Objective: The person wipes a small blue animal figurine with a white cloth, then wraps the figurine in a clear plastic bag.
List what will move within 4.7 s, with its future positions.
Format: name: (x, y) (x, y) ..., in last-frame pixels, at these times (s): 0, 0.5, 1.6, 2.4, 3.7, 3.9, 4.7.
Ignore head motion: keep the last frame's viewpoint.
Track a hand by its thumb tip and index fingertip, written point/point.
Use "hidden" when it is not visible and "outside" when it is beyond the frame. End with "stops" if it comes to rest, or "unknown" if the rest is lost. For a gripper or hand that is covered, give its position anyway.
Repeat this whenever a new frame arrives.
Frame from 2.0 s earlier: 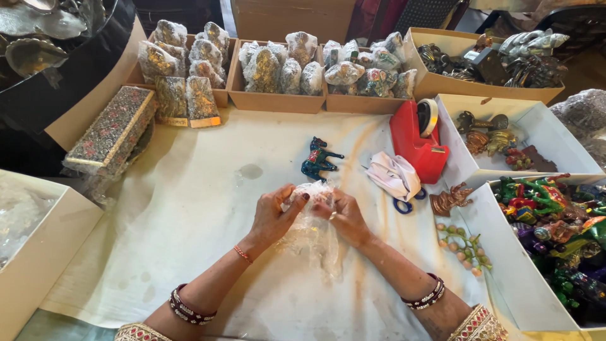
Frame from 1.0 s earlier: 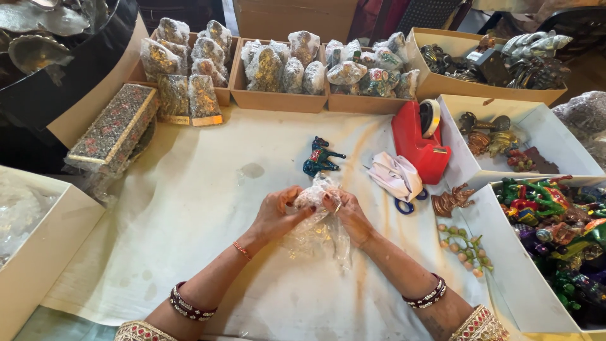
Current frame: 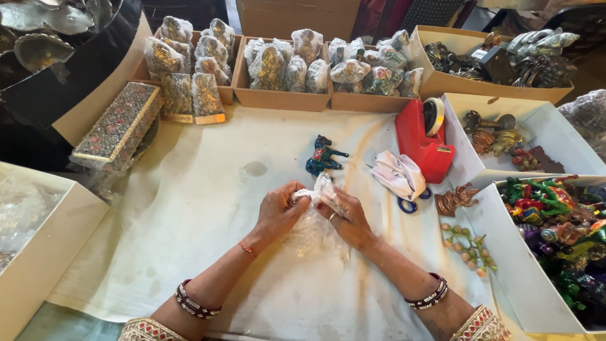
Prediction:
clear plastic bag: (316, 220) (312, 226) (308, 218) (303, 235) (307, 233) (303, 230) (301, 217)
left hand: (306, 198)/(303, 196) (306, 193)/(304, 196) (299, 182)/(294, 195) (307, 192)/(303, 199) (305, 199)/(302, 196) (304, 198)/(301, 195) (294, 182)/(296, 197)
right hand: (319, 208)/(317, 200) (318, 205)/(317, 200) (323, 200)/(335, 179) (316, 215)/(312, 210) (321, 211)/(322, 205) (322, 208)/(323, 203) (315, 206)/(316, 203)

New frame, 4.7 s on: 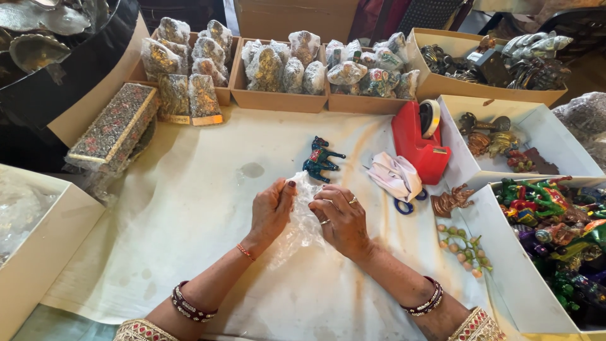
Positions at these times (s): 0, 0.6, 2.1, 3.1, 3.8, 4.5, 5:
clear plastic bag: (299, 218) (308, 210) (306, 210) (310, 217) (310, 210) (307, 210) (303, 209)
left hand: (293, 182)/(294, 197) (290, 181)/(293, 198) (294, 185)/(296, 186) (313, 208)/(312, 204) (277, 177)/(276, 177) (323, 259)/(333, 212) (323, 268)/(329, 210)
right hand: (313, 207)/(314, 204) (329, 196)/(330, 192) (336, 189)/(338, 177) (341, 179)/(338, 186) (358, 168)/(350, 176) (356, 171)/(352, 176) (366, 173)/(366, 171)

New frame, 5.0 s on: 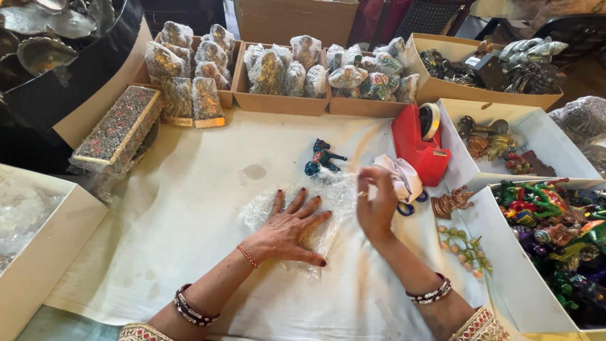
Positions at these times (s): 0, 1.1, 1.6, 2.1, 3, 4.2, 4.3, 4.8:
clear plastic bag: (303, 210) (299, 216) (301, 217) (284, 195) (288, 202) (308, 220) stops
left hand: (323, 268)/(328, 212) (279, 198)/(273, 177) (294, 193)/(290, 178) (265, 178)/(261, 161) (313, 240)/(311, 224) (304, 215)/(305, 202) (296, 201)/(297, 192) (284, 193)/(284, 180)
right hand: (365, 175)/(365, 172) (303, 242)/(305, 205) (303, 243)/(303, 203) (316, 209)/(317, 191) (314, 233)/(311, 218) (322, 202)/(321, 191) (330, 195)/(332, 188) (344, 186)/(349, 176)

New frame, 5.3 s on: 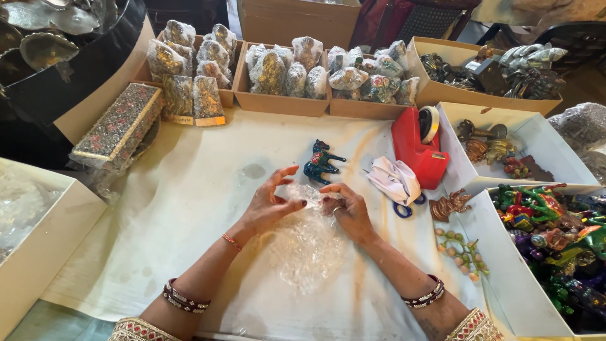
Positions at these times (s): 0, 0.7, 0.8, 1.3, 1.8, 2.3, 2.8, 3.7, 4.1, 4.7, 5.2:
clear plastic bag: (305, 239) (299, 230) (295, 236) (296, 241) (293, 242) (294, 242) (296, 241) (294, 247) (299, 237) (304, 226) (298, 207)
blue-handled scissors: (402, 203) (402, 203) (402, 203) (402, 203) (402, 203) (402, 203) (402, 203) (402, 203) (402, 203) (383, 180) (368, 179)
white cloth: (394, 179) (394, 179) (394, 179) (394, 179) (394, 179) (394, 179) (394, 179) (394, 179) (394, 179) (404, 171) (399, 172)
left hand: (305, 202)/(298, 170) (292, 187)/(287, 176) (296, 195)/(293, 171) (301, 195)/(296, 196) (297, 193)/(296, 192) (303, 199)/(300, 194) (306, 203)/(298, 208) (308, 203)/(307, 196) (306, 207)/(302, 202) (296, 213)/(301, 202) (291, 193)/(289, 185)
right hand: (339, 211)/(323, 193) (339, 201)/(332, 189) (330, 204)/(325, 195) (322, 205)/(322, 198) (317, 208)/(319, 202) (318, 209)/(320, 207) (318, 207)/(318, 199) (316, 209)/(319, 206) (323, 201)/(323, 196) (380, 188)/(389, 182) (365, 184)/(368, 174)

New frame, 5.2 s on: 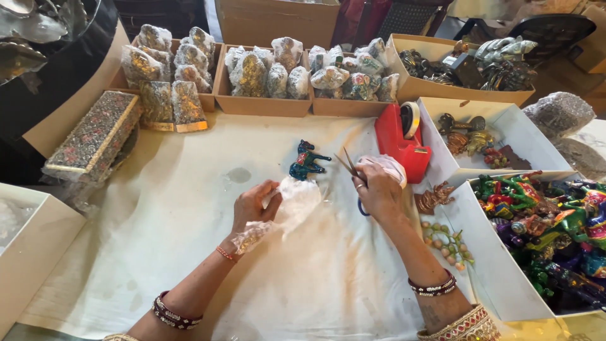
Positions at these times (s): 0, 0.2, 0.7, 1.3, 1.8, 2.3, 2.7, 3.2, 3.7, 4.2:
clear plastic bag: (289, 208) (294, 215) (277, 236) (255, 219) (256, 225) (248, 236) (253, 232) (260, 248) (256, 229) (263, 234)
blue-handled scissors: (357, 176) (332, 193) (296, 193) (294, 196) (308, 183) (295, 200) (294, 202) (310, 189) (340, 176) (343, 178)
left hand: (280, 194)/(279, 187) (289, 198)/(288, 190) (291, 205)/(296, 199) (283, 189)/(286, 195) (272, 188)/(267, 183) (268, 183)/(267, 180) (273, 190)/(273, 186) (274, 189)/(273, 189) (283, 194)/(280, 186) (284, 199)/(282, 190)
right hand: (354, 181)/(356, 171) (326, 186)/(326, 175) (307, 207)/(304, 192) (299, 215)/(311, 186) (301, 212)/(316, 185) (296, 231)/(303, 199) (297, 231)/(301, 201) (316, 207)/(315, 182) (353, 190)/(352, 182) (308, 228)/(298, 219)

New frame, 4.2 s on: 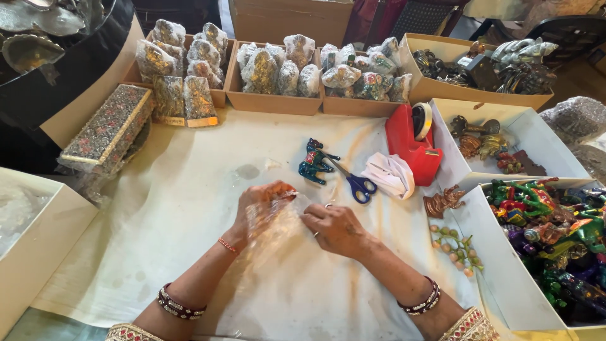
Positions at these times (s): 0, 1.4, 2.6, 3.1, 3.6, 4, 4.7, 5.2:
clear plastic bag: (270, 232) (290, 207) (288, 197) (283, 197) (290, 199) (281, 200) (275, 197) (271, 200)
blue animal figurine: (316, 162) (316, 162) (316, 162) (316, 162) (316, 162) (316, 162) (317, 168) (330, 181)
blue-handled scissors: (351, 179) (351, 179) (368, 171) (380, 191) stops
white cloth: (389, 175) (389, 175) (399, 173) (402, 178) stops
left hand: (291, 198)/(290, 189) (300, 223)/(290, 197) (295, 220)/(291, 199) (301, 220)/(294, 204) (290, 214)/(289, 194) (303, 228)/(303, 211) (301, 225)/(299, 198) (305, 234)/(303, 199)
right hand: (315, 228)/(305, 219) (306, 224)/(306, 208) (367, 182)/(364, 174) (319, 204)/(323, 184) (342, 197)/(337, 190) (321, 206)/(321, 180) (324, 197)/(325, 185) (320, 202)/(324, 194)

